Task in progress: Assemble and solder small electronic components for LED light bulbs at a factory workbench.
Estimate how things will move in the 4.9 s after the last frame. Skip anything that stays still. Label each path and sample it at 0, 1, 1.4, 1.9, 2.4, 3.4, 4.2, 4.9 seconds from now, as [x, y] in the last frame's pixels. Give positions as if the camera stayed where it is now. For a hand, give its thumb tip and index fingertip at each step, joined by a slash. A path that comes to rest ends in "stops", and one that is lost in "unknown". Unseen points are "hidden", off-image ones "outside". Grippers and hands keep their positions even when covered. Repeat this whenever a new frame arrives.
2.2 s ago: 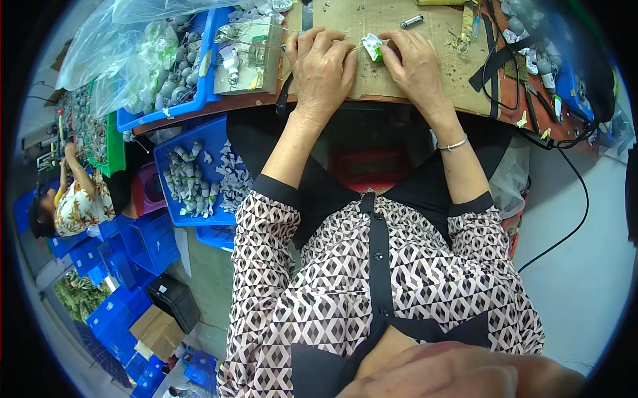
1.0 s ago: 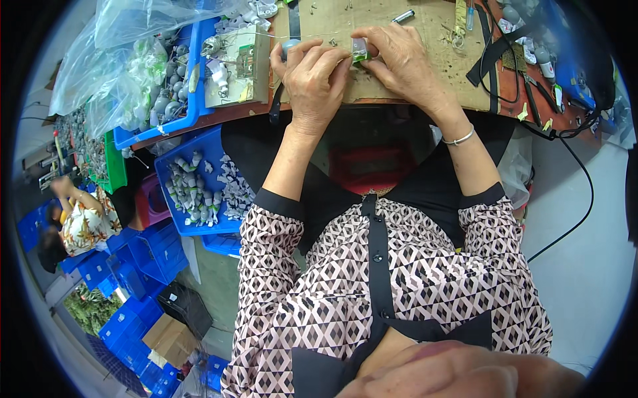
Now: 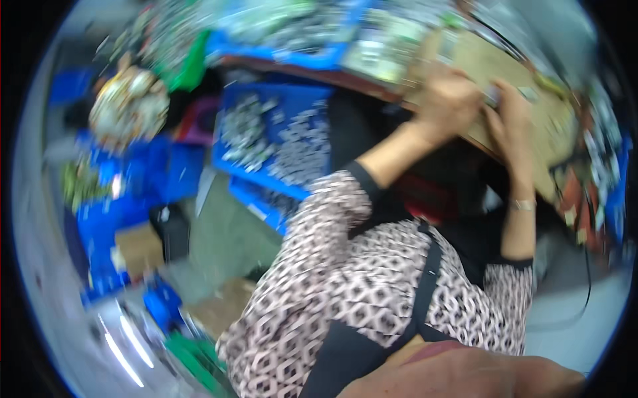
grey and black soldering iron: hidden hidden hidden hidden hidden [525, 112] [527, 101] [519, 95]
right hand: [487, 104]/[493, 77] [494, 102]/[500, 92] [493, 100]/[498, 94] [561, 85]/[561, 77] [593, 82]/[594, 74] [503, 119]/[502, 110] [495, 106]/[503, 100] [492, 102]/[497, 94]

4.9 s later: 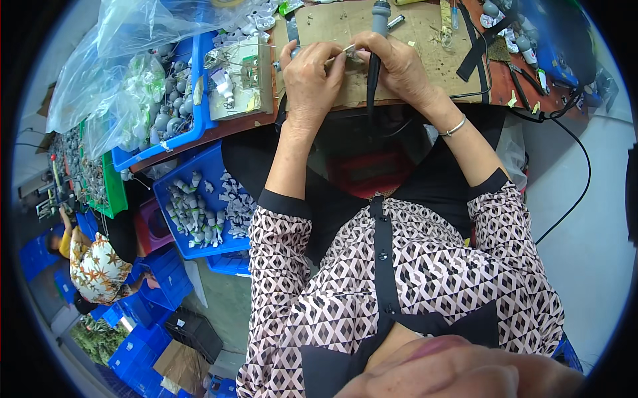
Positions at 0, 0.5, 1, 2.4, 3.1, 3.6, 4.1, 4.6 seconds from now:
grey and black soldering iron: [379, 28] [368, 26] [372, 25] [347, 9] [419, 26] [426, 41] [511, 102] [507, 106]
left hand: [342, 55]/[339, 58] [341, 57]/[339, 58] [343, 56]/[341, 55] [354, 58]/[346, 57] [350, 63]/[344, 61] [320, 41]/[315, 40] [305, 47]/[303, 47] [299, 47]/[296, 48]
right hand: [359, 54]/[357, 43] [352, 52]/[348, 40] [352, 53]/[347, 36] [370, 19]/outside [426, 17]/[413, 19] [432, 42]/[420, 36] [509, 107]/[513, 96] [503, 112]/[505, 100]

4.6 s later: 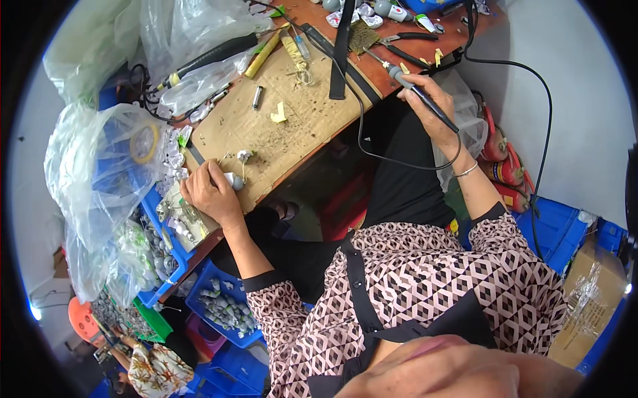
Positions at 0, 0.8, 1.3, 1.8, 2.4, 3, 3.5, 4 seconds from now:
grey and black soldering iron: [407, 83] [401, 83] [418, 66] [421, 66] [401, 86] [306, 100] [290, 91] [286, 93]
thin silver solder wire: hidden hidden hidden hidden hidden [228, 152] [224, 143] [221, 135]
left hand: [211, 163]/[212, 162] [212, 162]/[213, 162] [213, 162]/[214, 162] [213, 161]/[214, 162] [213, 161]/[215, 161] [224, 159]/[221, 161] [222, 144]/[220, 151] [218, 138]/[216, 145]
right hand: [405, 92]/[402, 78] [406, 98]/[398, 86] [426, 66]/[416, 62] [433, 63]/[421, 64] [406, 99]/[400, 88] [318, 102]/[307, 92] [295, 82]/[286, 87] [287, 84]/[278, 90]

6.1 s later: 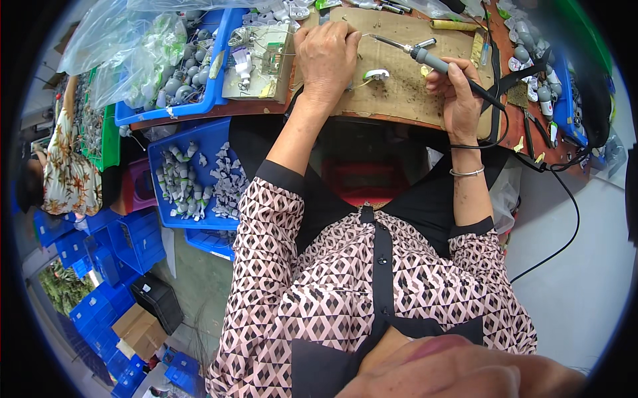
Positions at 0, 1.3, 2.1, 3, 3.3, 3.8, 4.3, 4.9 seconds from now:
small bulb assembly with wired white-and-green component: [377, 75] [378, 61] [377, 83] [382, 77] [383, 73] [383, 72] [384, 72] [388, 84]
grey and black soldering iron: [441, 66] [446, 83] [410, 58] [413, 54] [413, 52] [415, 53] [425, 59] [419, 59]
thin silver solder wire: [359, 36] [334, 40] stops
left hand: [358, 34]/[349, 37] [369, 71]/[367, 69] [364, 82]/[365, 81] [372, 79]/[366, 77] [373, 77]/[366, 75] [374, 79]/[370, 76] [376, 82]/[373, 81] [378, 83]/[376, 80]
right hand: [453, 67]/[440, 60] [433, 111]/[441, 89] [376, 95]/[388, 68] [378, 87]/[388, 68] [381, 82]/[389, 65] [381, 82]/[391, 64] [389, 86]/[396, 71] [396, 90]/[397, 72]

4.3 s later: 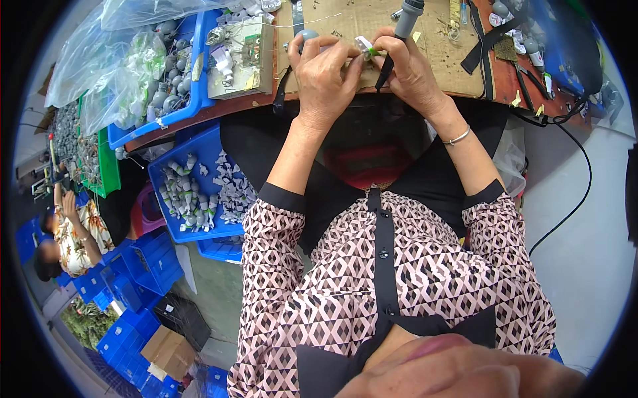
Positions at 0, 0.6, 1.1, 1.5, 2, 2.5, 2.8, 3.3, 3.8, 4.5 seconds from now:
grey and black soldering iron: [404, 27] [398, 28] [394, 24] [392, 20] [408, 27] [404, 41] [410, 44] [449, 90] [438, 93] [482, 64]
right hand: [374, 60]/[377, 43] [381, 63]/[378, 44] [373, 62]/[373, 42] [365, 57]/[367, 36] [374, 60]/[381, 45] [389, 67]/[387, 67] [391, 72]/[390, 70] [445, 131]/[456, 99] [444, 108]/[443, 100] [513, 68]/[486, 60]

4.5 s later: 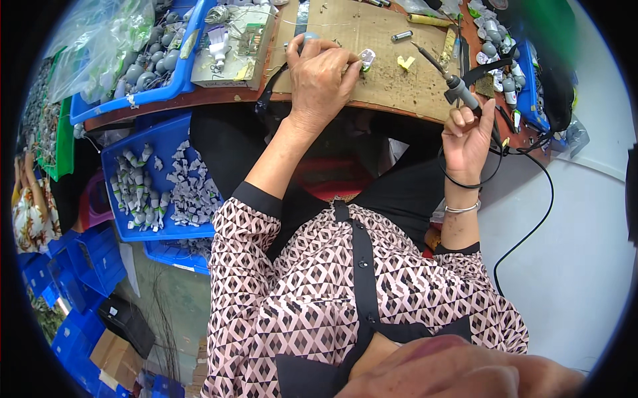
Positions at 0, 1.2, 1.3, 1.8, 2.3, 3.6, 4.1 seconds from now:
grey and black soldering iron: [466, 97] [408, 102] [407, 101] [401, 96] stops
right hand: [494, 104]/[471, 93] [405, 103]/[417, 113] [404, 102]/[416, 112] [395, 97]/[409, 106] [392, 93]/[405, 103] stops

